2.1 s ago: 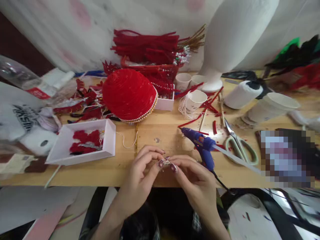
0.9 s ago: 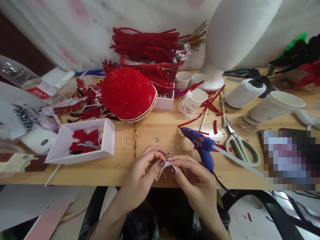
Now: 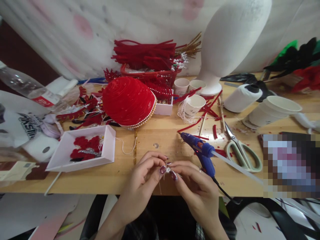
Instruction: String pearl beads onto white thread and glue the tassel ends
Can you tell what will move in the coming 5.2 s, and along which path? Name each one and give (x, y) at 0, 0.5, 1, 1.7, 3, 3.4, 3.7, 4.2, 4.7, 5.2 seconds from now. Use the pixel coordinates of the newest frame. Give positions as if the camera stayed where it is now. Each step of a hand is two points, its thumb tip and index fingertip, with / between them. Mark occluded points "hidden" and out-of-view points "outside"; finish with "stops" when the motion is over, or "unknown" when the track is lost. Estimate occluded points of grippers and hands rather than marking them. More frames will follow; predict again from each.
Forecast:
left hand: (163, 164)/(167, 174) (165, 172)/(166, 175) (165, 170)/(166, 175) (163, 169)/(166, 174) (157, 168)/(165, 174) (157, 167)/(163, 173) (159, 167)/(164, 173) (163, 167)/(167, 177) (164, 171)/(166, 177) (159, 169)/(165, 177)

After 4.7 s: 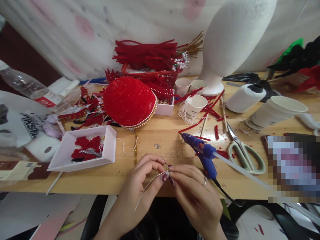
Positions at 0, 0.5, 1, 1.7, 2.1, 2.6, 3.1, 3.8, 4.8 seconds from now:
left hand: (164, 173)/(166, 178) (160, 170)/(166, 178) (161, 174)/(165, 180) (160, 173)/(167, 178) (160, 174)/(168, 179) (161, 171)/(168, 180) (158, 175)/(166, 174) (158, 175)/(168, 174) (158, 171)/(164, 170)

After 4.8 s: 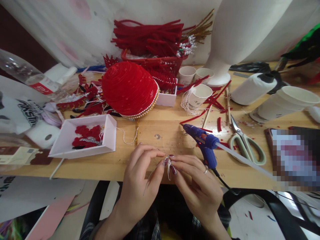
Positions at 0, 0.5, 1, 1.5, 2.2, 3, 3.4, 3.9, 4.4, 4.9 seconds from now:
left hand: (159, 160)/(164, 159) (159, 166)/(170, 162) (162, 164)/(170, 163) (162, 163)/(169, 162) (157, 164)/(164, 167) (158, 167)/(164, 167) (159, 163)/(166, 165) (158, 161)/(163, 168) (162, 163)/(163, 170) (158, 168)/(166, 167)

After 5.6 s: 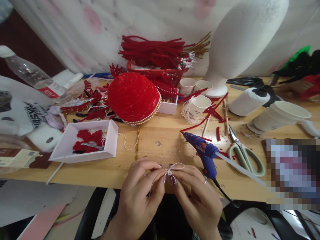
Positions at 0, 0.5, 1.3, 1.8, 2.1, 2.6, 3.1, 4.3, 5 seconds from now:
white thread tassel with beads: (170, 173) (168, 171) (177, 175) (168, 171) (162, 170) (165, 175) (167, 180) (170, 180) (171, 179)
left hand: (158, 175)/(168, 172) (147, 178)/(157, 178) (148, 216)/(156, 234) (163, 171)/(168, 183) (156, 165)/(155, 180) (162, 170)/(162, 189) (162, 172)/(160, 190) (161, 173)/(162, 192) (165, 174)/(166, 191)
right hand: (176, 179)/(170, 176) (179, 173)/(173, 171) (182, 172)/(176, 171) (175, 173)/(169, 172) (171, 177)/(165, 174) (167, 178)/(164, 175) (169, 185)/(171, 185) (175, 175)/(173, 173) (174, 172)/(167, 177)

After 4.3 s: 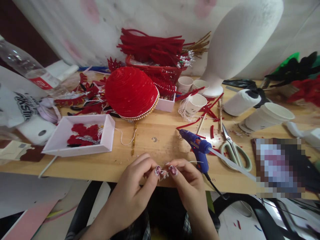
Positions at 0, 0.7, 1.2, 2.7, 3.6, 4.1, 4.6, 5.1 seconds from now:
white thread tassel with beads: (165, 173) (166, 172) (156, 176) (159, 174) (161, 165) (161, 165) (158, 163) (157, 155)
left hand: (157, 167)/(157, 184) (160, 168)/(161, 183) (156, 166)/(154, 177) (164, 158)/(158, 179) (153, 163)/(141, 180) (155, 166)/(146, 178) (152, 168)/(144, 178) (154, 183)/(158, 185)
right hand: (170, 168)/(168, 166) (169, 165)/(163, 170) (159, 174)/(159, 185) (166, 159)/(160, 190) (168, 163)/(165, 170) (169, 163)/(165, 169) (169, 160)/(166, 165) (168, 152)/(162, 152)

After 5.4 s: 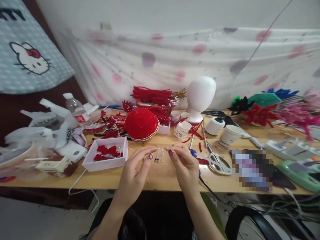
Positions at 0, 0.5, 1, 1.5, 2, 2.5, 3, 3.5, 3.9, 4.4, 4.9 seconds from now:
left hand: (150, 155)/(157, 152) (160, 148)/(164, 155) (156, 151)/(162, 152) (156, 152)/(162, 148) (157, 155)/(161, 151) (155, 157)/(158, 155) (153, 156)/(158, 151) (155, 157)/(157, 155) (154, 156)/(158, 156) (152, 157)/(156, 156) (152, 149)/(157, 148)
right hand: (169, 150)/(165, 151) (171, 152)/(167, 152) (168, 148)/(165, 150) (166, 146)/(164, 147) (164, 153)/(162, 151) (167, 158)/(161, 152) (165, 154)/(163, 156) (165, 154)/(163, 156) (164, 155)/(162, 157) (164, 154)/(162, 157) (164, 151)/(162, 148)

